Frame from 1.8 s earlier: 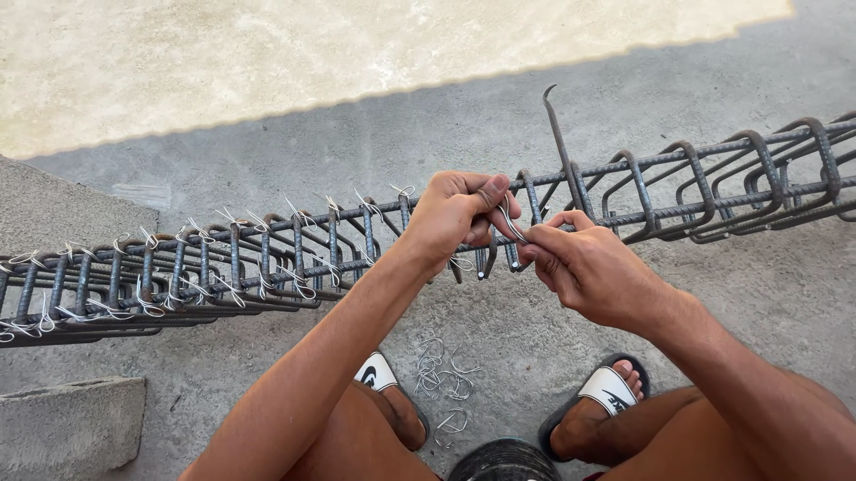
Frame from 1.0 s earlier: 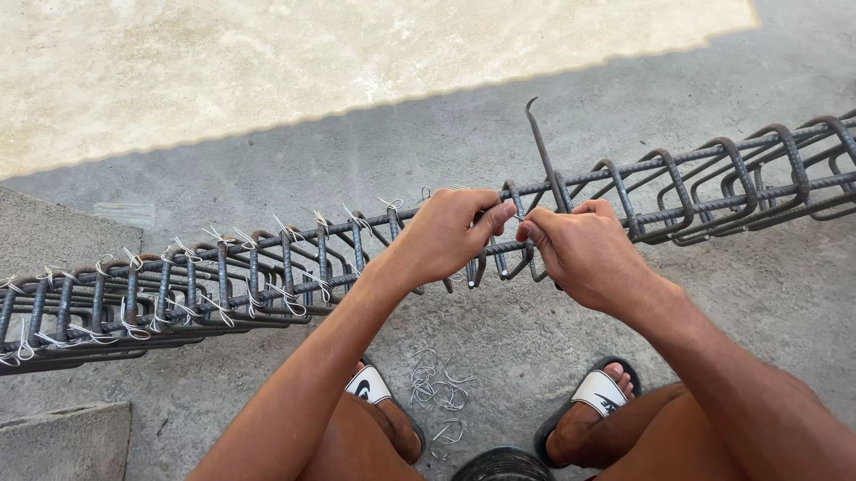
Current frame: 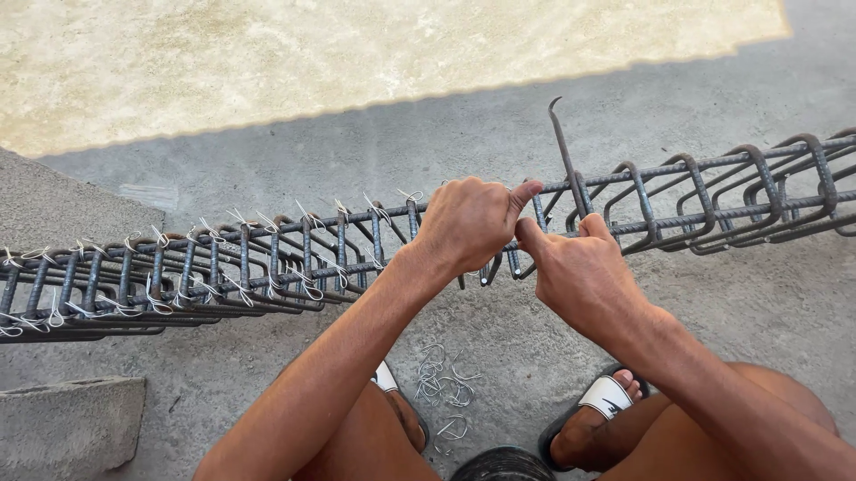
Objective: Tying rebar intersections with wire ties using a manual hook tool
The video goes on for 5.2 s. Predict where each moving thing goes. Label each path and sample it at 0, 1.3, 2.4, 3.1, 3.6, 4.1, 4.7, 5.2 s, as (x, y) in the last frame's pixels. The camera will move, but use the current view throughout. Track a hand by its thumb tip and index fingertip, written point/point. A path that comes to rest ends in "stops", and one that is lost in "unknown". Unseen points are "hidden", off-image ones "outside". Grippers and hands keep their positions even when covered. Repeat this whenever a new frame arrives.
looped silver tie wire: hidden hidden (549, 219) (546, 223) (541, 219) (534, 211) (533, 208) (542, 215)
left hand: (541, 187)/(493, 232) (524, 208)/(498, 245) (530, 202)/(507, 237) (535, 198)/(515, 229) (518, 195)/(498, 228) (509, 189)/(487, 222) (519, 182)/(490, 214) (523, 197)/(501, 229)
right hand: (551, 252)/(530, 239) (561, 238)/(540, 237) (560, 226)/(569, 245) (555, 221)/(578, 264) (562, 224)/(584, 266) (551, 215)/(570, 249) (556, 216)/(577, 250) (545, 222)/(556, 216)

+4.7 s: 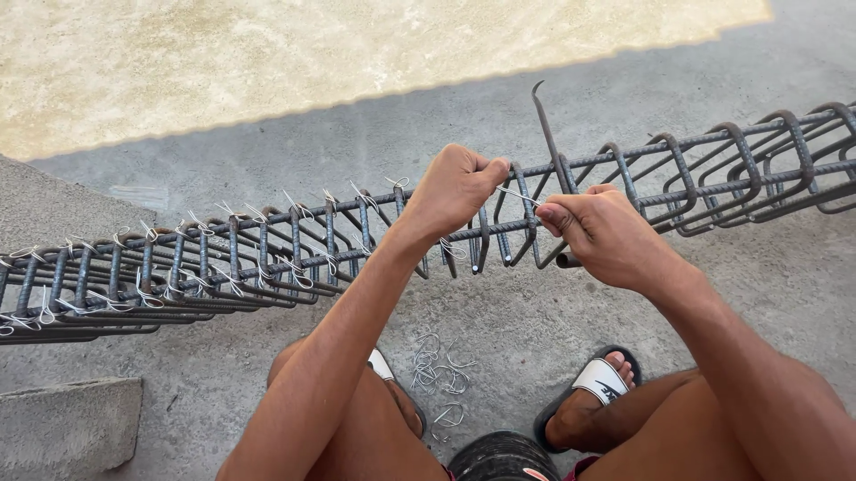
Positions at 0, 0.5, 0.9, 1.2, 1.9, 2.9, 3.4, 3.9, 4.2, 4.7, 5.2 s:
looped silver tie wire: (519, 195) (529, 203) (526, 206) (543, 209) (551, 186) (547, 173) (540, 168) (537, 171) (533, 165) (532, 169) (518, 168)
left hand: (504, 171)/(476, 203) (509, 186)/(489, 219) (536, 182)/(508, 231) (549, 165)/(519, 224) (545, 144)/(514, 196) (547, 143)/(553, 161) (549, 144)/(545, 162) (542, 144)/(532, 160) (517, 121)/(513, 142) (512, 130)/(507, 133) (495, 113)/(511, 126)
right hand: (542, 202)/(564, 236) (532, 210)/(543, 204) (525, 218)/(543, 228) (540, 225)/(581, 249) (561, 201)/(577, 230) (549, 187)/(558, 201) (543, 183)/(548, 179) (544, 196)/(542, 191) (558, 206)/(557, 211) (562, 206)/(562, 207) (550, 218)/(554, 217)

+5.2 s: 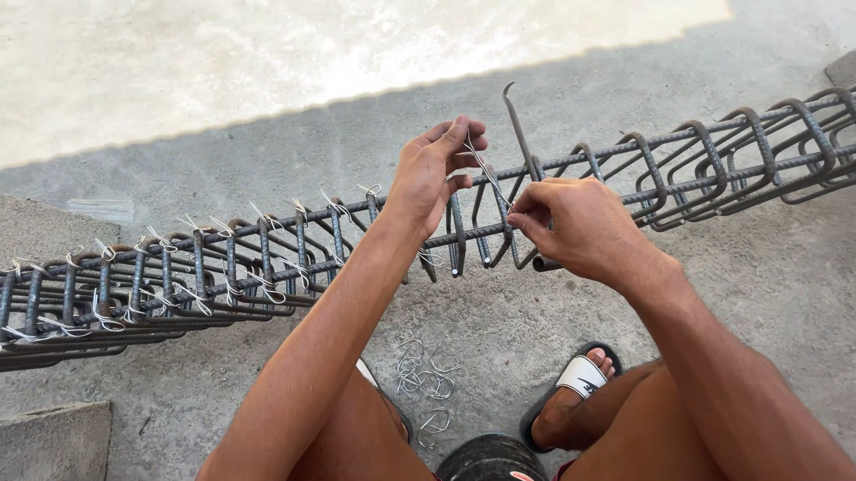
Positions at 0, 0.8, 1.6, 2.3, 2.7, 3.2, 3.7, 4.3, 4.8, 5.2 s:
looped silver tie wire: (487, 172) (482, 172) (496, 171) (494, 187) (499, 184) (509, 183) (502, 178) (503, 187) (533, 107) (512, 169)
left hand: (460, 118)/(478, 130) (466, 135)/(479, 162) (469, 132)/(483, 155) (473, 156)/(454, 208) (479, 161)/(456, 202) (486, 149)/(464, 201) (475, 133)/(452, 181) (472, 144)/(441, 185) (439, 108)/(437, 145) (458, 177)/(452, 179)
right hand: (521, 222)/(525, 221) (514, 191)/(554, 229) (526, 196)/(554, 230) (528, 197)/(541, 204) (532, 197)/(537, 201) (543, 203)/(537, 201) (535, 200)/(528, 209) (542, 197)/(548, 216) (587, 153)/(578, 183) (555, 179)/(562, 213)

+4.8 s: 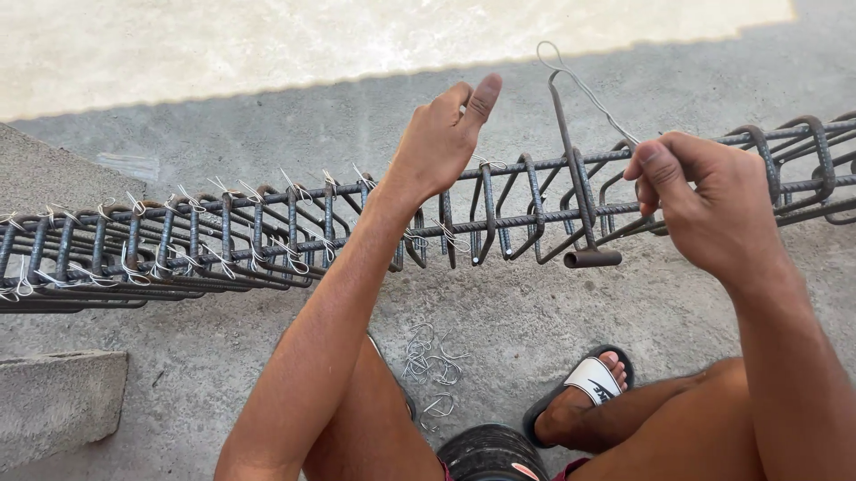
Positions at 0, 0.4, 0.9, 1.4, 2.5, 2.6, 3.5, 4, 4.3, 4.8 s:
looped silver tie wire: (590, 96) (555, 161) (564, 158) (578, 141) (526, 184) (539, 180) (491, 121) (486, 122) (488, 126) (514, 127)
left hand: (490, 89)/(479, 130) (493, 166)/(487, 168) (489, 170)/(488, 172) (434, 193)/(428, 176) (402, 256)/(386, 268) (412, 219)/(385, 234) (480, 163)/(485, 157) (479, 151)/(482, 159) (481, 159)/(480, 161) (482, 154)/(483, 143)
right hand: (643, 150)/(629, 181) (602, 175)/(604, 211) (603, 177)/(611, 209) (616, 157)/(615, 186) (556, 190)/(590, 231) (566, 179)/(603, 224) (510, 139)/(523, 169) (512, 144)/(531, 180) (511, 154)/(532, 182) (548, 146)/(558, 177)

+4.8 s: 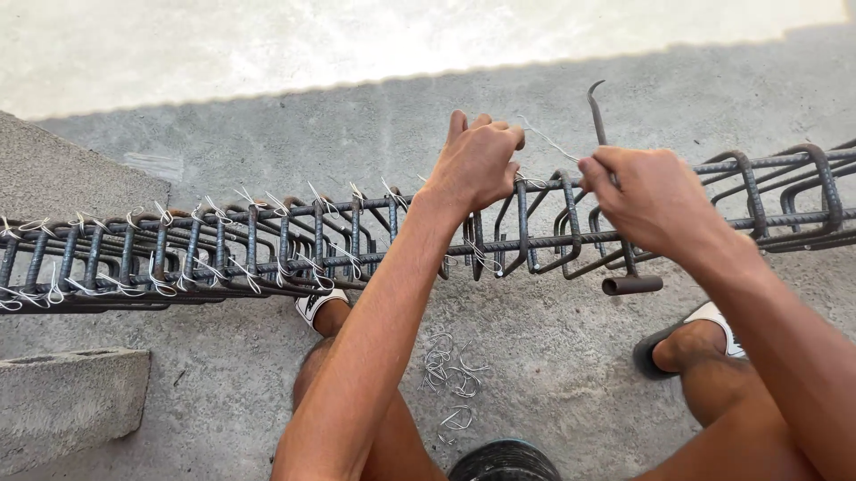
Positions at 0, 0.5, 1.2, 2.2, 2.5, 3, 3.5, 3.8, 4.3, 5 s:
looped silver tie wire: (548, 140) (608, 265) (587, 292) (562, 280) (549, 277) (538, 272) (542, 260) (537, 257) (542, 263) (540, 271)
left hand: (512, 165)/(514, 153) (526, 289)/(548, 218) (515, 248)/(524, 233) (503, 222)/(480, 224) (492, 215)/(483, 219) (487, 233)/(479, 233) (508, 214)/(491, 233) (502, 219)/(485, 238) (515, 233)/(491, 248) (508, 263)/(508, 263)
right hand: (584, 163)/(592, 194) (672, 308)/(689, 324) (640, 327)/(669, 339) (582, 318)/(585, 322) (576, 308)/(557, 315) (565, 288)/(554, 302) (553, 271)/(539, 280) (552, 266)/(541, 277) (555, 275)/(541, 287) (544, 269)/(532, 288)

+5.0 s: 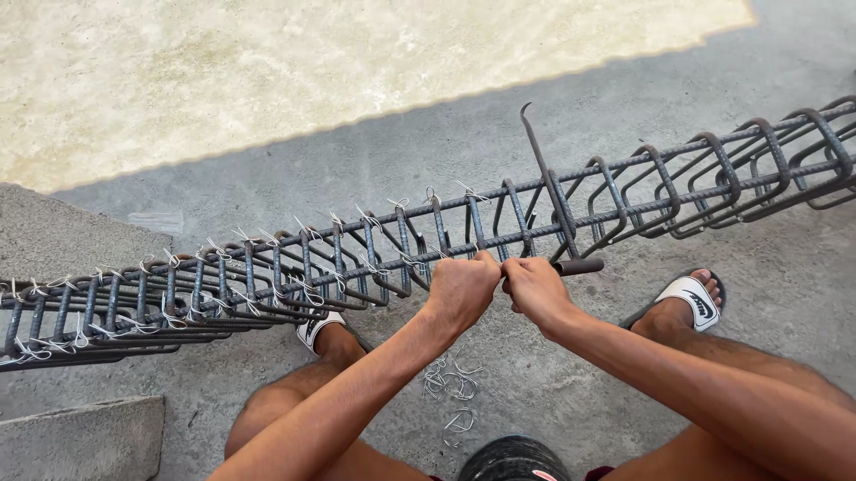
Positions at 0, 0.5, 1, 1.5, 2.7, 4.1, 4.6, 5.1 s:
looped silver tie wire: (503, 273) hidden hidden hidden hidden (493, 254) (492, 250) (491, 244)
T-handled steel hook tool: (550, 186) (550, 186) (550, 186) (541, 184) (554, 358) (595, 319) (606, 310) (620, 300)
left hand: (474, 270)/(474, 270) (468, 260)/(475, 265) (470, 255)/(479, 265) (486, 251)/(470, 263) (488, 235)/(484, 234) (484, 235)/(475, 242) (484, 230)/(484, 236) (485, 232)/(480, 238)
right hand: (505, 271)/(498, 289) (504, 265)/(503, 289) (556, 246)/(558, 250) (557, 244)/(569, 219) (650, 429)/(584, 390) (717, 421)/(644, 337) unknown

